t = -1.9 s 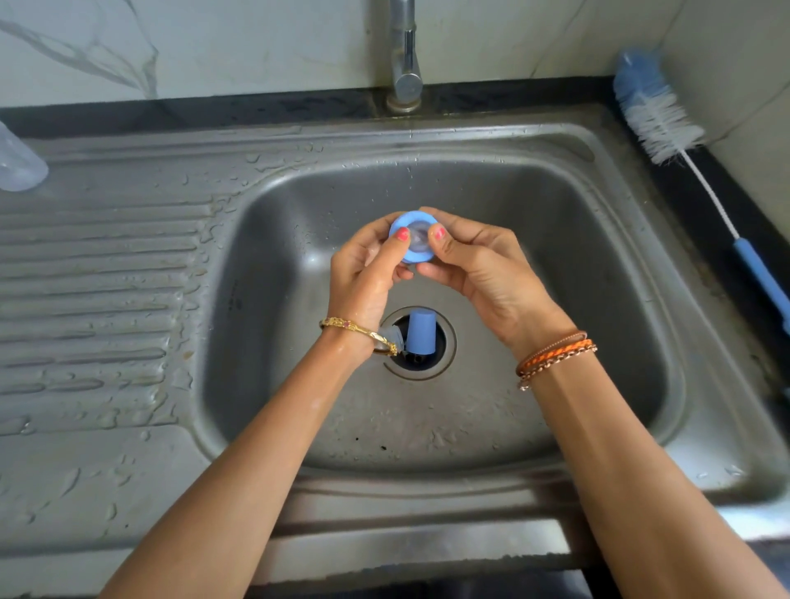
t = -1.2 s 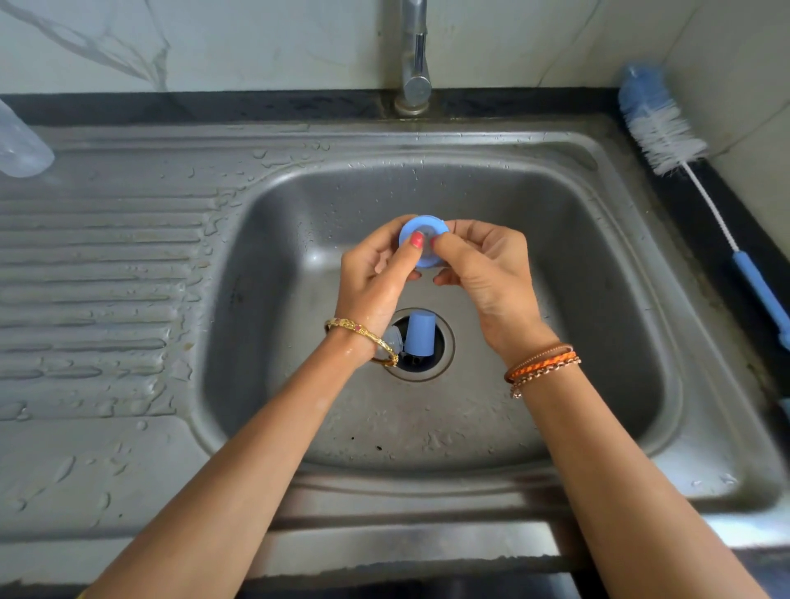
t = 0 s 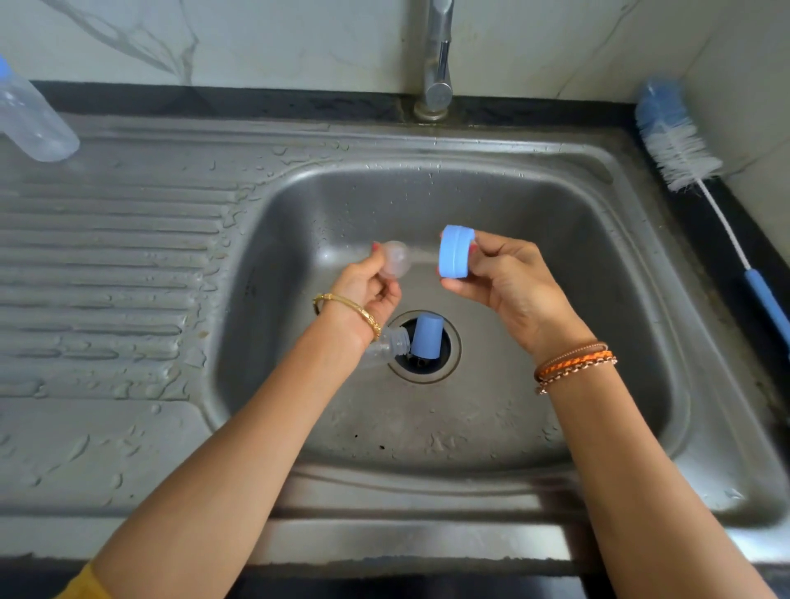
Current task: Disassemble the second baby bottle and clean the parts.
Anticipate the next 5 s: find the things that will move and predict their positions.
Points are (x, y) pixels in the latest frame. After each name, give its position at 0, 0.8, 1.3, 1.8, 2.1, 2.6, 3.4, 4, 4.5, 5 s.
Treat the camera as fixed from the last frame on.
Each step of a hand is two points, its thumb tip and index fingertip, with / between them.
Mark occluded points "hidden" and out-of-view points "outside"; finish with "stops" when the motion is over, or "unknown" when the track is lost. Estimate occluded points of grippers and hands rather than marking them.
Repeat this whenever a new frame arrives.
blue bottle collar ring: (456, 252) (455, 411) (460, 394) stops
clear silicone nipple: (394, 259) (427, 281) (440, 276) (428, 260) (415, 270) (403, 402) (396, 392) stops
clear baby bottle body: (377, 347) (377, 347) (377, 347) (377, 347) (377, 347) (377, 347) (392, 351) (411, 313) (279, 192) (208, 188)
blue and white bottle brush: (709, 198) (709, 198) (709, 198) (709, 198) (709, 198) (709, 198) (709, 198) (659, 182) (574, 184) (487, 249)
left hand: (389, 240)/(393, 247) (435, 263)/(427, 272) (448, 266)/(425, 245) (422, 243)/(433, 244) (413, 248)/(416, 271) (401, 399)/(405, 398) (365, 369)/(369, 299) (393, 334)/(373, 290) (266, 191)/(236, 182) (186, 177)/(179, 184)
right hand: (457, 247)/(440, 236) (448, 405)/(444, 388) (447, 262)/(433, 252) (432, 242)/(423, 261) (444, 248)/(431, 263) (440, 325)/(441, 308) (665, 288)/(694, 243) (735, 287)/(736, 239) (642, 236)/(661, 294) (556, 272)/(615, 318)

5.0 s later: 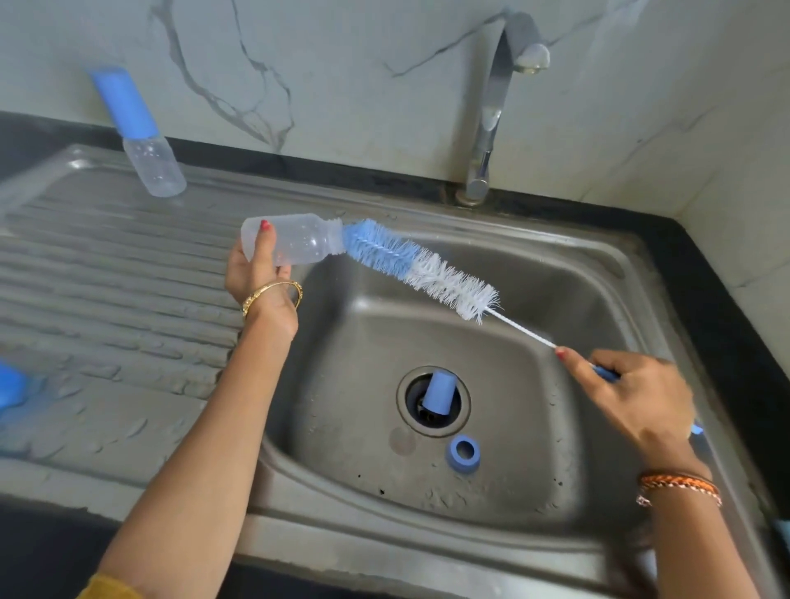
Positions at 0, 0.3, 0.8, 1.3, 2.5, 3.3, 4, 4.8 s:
clear baby bottle body: (291, 238) (303, 244) (289, 245) (297, 249) (292, 256) (286, 249) (297, 250) (305, 237)
blue and white bottle brush: (504, 319) (492, 325) (409, 338) (431, 303) (432, 307) (423, 315) (429, 303) (421, 333)
left hand: (269, 225)/(263, 230) (289, 228)/(280, 231) (282, 225)/(294, 219) (292, 222)/(298, 230) (303, 241)/(293, 234) (296, 228)/(280, 230) (307, 229)/(290, 232) (324, 230)/(298, 238)
right hand: (562, 348)/(612, 396) (549, 356)/(597, 395) (468, 360)/(498, 412) (510, 327)/(512, 348) (522, 334)/(531, 371) (491, 355)/(502, 367) (513, 337)/(519, 342) (491, 368)/(494, 397)

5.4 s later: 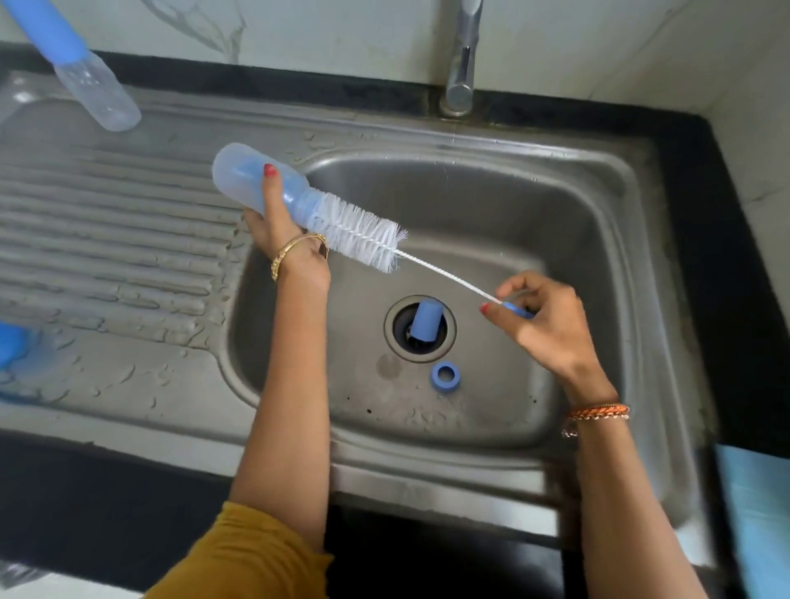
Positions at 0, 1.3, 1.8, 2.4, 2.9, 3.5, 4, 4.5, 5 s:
clear baby bottle body: (263, 184) (277, 147) (219, 146) (338, 207) (332, 198) (372, 199) (323, 197) (365, 211) (327, 193)
blue and white bottle brush: (410, 258) (425, 263) (464, 264) (396, 212) (391, 221) (390, 193) (389, 229) (413, 212) (410, 215)
left hand: (279, 175)/(280, 181) (277, 128)/(292, 134) (202, 102)/(217, 128) (330, 186)/(307, 176) (321, 191)/(311, 186) (356, 191)/(348, 177) (316, 187)/(303, 181) (377, 218)/(352, 195) (319, 182)/(295, 177)
right hand: (481, 299)/(495, 305) (490, 304)/(505, 339) (532, 305)/(560, 351) (444, 299)/(414, 285) (435, 296)/(409, 290) (431, 270)/(407, 269) (446, 296)/(419, 299) (454, 281)/(431, 280) (458, 287)/(434, 291)

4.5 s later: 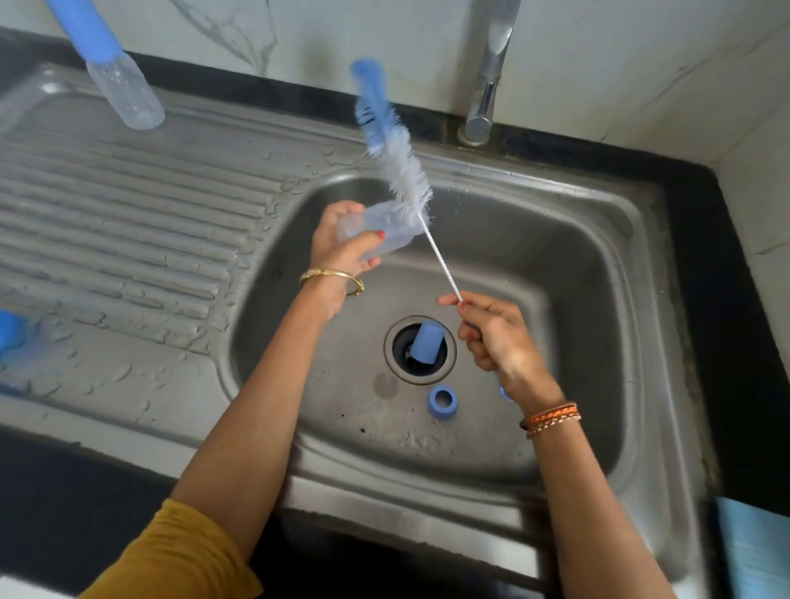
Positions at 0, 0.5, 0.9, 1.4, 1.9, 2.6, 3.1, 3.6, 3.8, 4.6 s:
clear baby bottle body: (379, 230) (343, 209) (387, 239) (372, 219) (344, 207) (356, 209) (346, 213) (326, 208) (341, 205) (385, 228)
blue and white bottle brush: (427, 235) (424, 238) (435, 241) (437, 222) (426, 250) (426, 250) (422, 253) stops
left hand: (390, 237)/(368, 213) (337, 197)/(313, 190) (388, 236)/(373, 210) (362, 202)/(356, 209) (352, 211)/(327, 200) (362, 218)/(342, 204) (328, 202)/(323, 198) (316, 205)/(318, 209) (325, 202)/(325, 206) (359, 216)/(374, 225)
right hand: (462, 307)/(439, 303) (465, 313)/(442, 315) (474, 313)/(451, 314) (471, 307)/(446, 306) (474, 319)/(450, 324) (468, 318)/(442, 318) (470, 320)/(444, 321) (476, 328)/(450, 331) (474, 324)/(448, 328) (468, 327)/(441, 329)

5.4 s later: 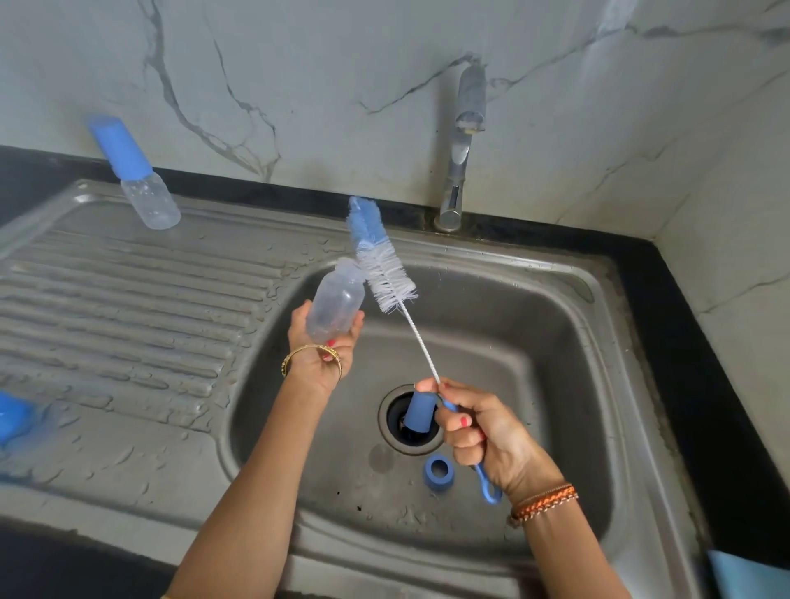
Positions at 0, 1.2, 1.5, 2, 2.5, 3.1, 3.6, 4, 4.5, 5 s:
blue bottle collar ring: (439, 472) (439, 472) (439, 472) (439, 472) (439, 472) (439, 472) (450, 481) (437, 395) (281, 286) (273, 283)
clear baby bottle body: (337, 300) (347, 300) (380, 323) (366, 351) (365, 365) (378, 377) (399, 413) stops
blue and white bottle brush: (407, 317) (398, 318) (424, 327) (408, 325) (419, 310) (426, 306) (438, 308) (428, 314) (412, 319) (420, 329)
left hand: (316, 299)/(345, 304) (351, 306)/(334, 292) (381, 344)/(368, 307) (375, 375)/(347, 343) (371, 384)/(342, 360) (393, 384)/(381, 352) (442, 487)/(463, 455) (450, 406)/(435, 383) (257, 269)/(274, 278) (263, 276)/(271, 262)
right hand: (437, 393)/(417, 392) (426, 392)/(404, 396) (461, 382)/(442, 379) (464, 364)/(456, 374) (468, 359)/(458, 372) (473, 352)/(463, 367) (485, 349)/(475, 362) (477, 346)/(472, 361) (464, 346)/(482, 377) (484, 350)/(484, 369)

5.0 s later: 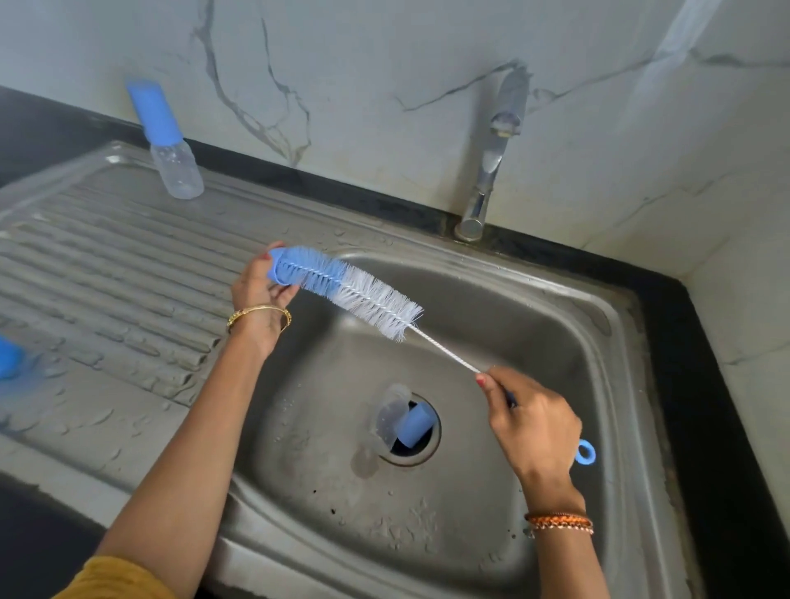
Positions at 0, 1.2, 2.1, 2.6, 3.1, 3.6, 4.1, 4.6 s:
blue and white bottle brush: (422, 335) (417, 339) (409, 347) (409, 354) (417, 351) (407, 359) (405, 367) (410, 360)
left hand: (271, 257)/(281, 245) (283, 254)/(285, 250) (263, 243)/(274, 258) (266, 245)/(279, 254) (271, 246)/(281, 253) (269, 245)/(281, 255) (272, 246)/(285, 255) (281, 247)/(290, 253)
right hand: (486, 367)/(484, 387) (483, 369)/(490, 387) (456, 391)/(465, 412) (471, 380)/(480, 416) (469, 388)/(469, 421) (460, 395)/(458, 424) (454, 395)/(458, 430) (459, 389)/(449, 418)

